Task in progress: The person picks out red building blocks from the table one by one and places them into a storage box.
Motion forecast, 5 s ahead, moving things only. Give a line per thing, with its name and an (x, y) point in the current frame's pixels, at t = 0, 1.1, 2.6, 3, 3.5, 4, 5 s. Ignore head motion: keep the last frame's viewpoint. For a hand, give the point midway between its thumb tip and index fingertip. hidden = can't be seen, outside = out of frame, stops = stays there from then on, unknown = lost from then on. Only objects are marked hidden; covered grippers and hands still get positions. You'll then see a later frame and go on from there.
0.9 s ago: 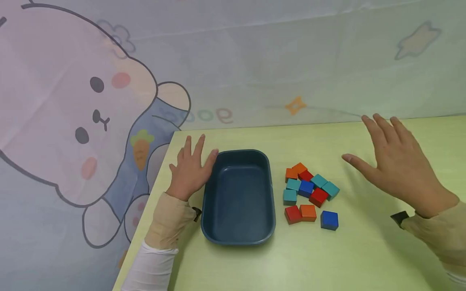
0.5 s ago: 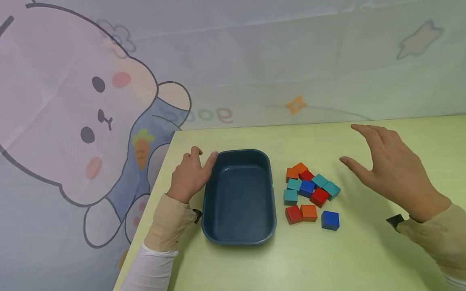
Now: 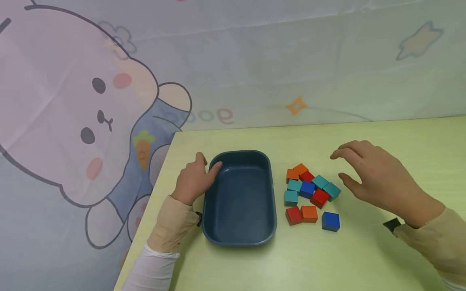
red block: (320, 198) (320, 198) (322, 200) (322, 198) (318, 186) (317, 181) (272, 169)
right hand: (335, 166) (322, 199) (317, 200) (317, 200) (313, 187) (312, 183) (271, 173)

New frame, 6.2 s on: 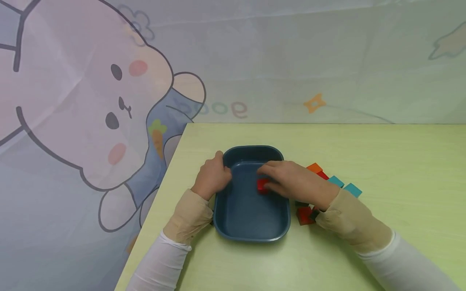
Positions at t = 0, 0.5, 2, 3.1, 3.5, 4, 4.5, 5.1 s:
red block: (304, 216) (304, 216) (304, 216) (304, 216) (304, 215) (303, 196) (282, 192) (264, 196)
right hand: (266, 179) (270, 179) (303, 208) (304, 210) (307, 208) (309, 195) (283, 190) (268, 194)

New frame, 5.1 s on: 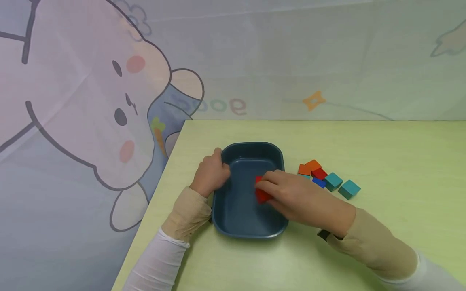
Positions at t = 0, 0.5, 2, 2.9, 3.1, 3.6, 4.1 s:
red block: (263, 194) (259, 207) stops
red block: (319, 174) (319, 174) (319, 174) (316, 174) (318, 170) (309, 158) (276, 172)
right hand: (267, 193) (265, 195) (315, 166) (319, 179) (319, 175) (308, 162) (277, 173)

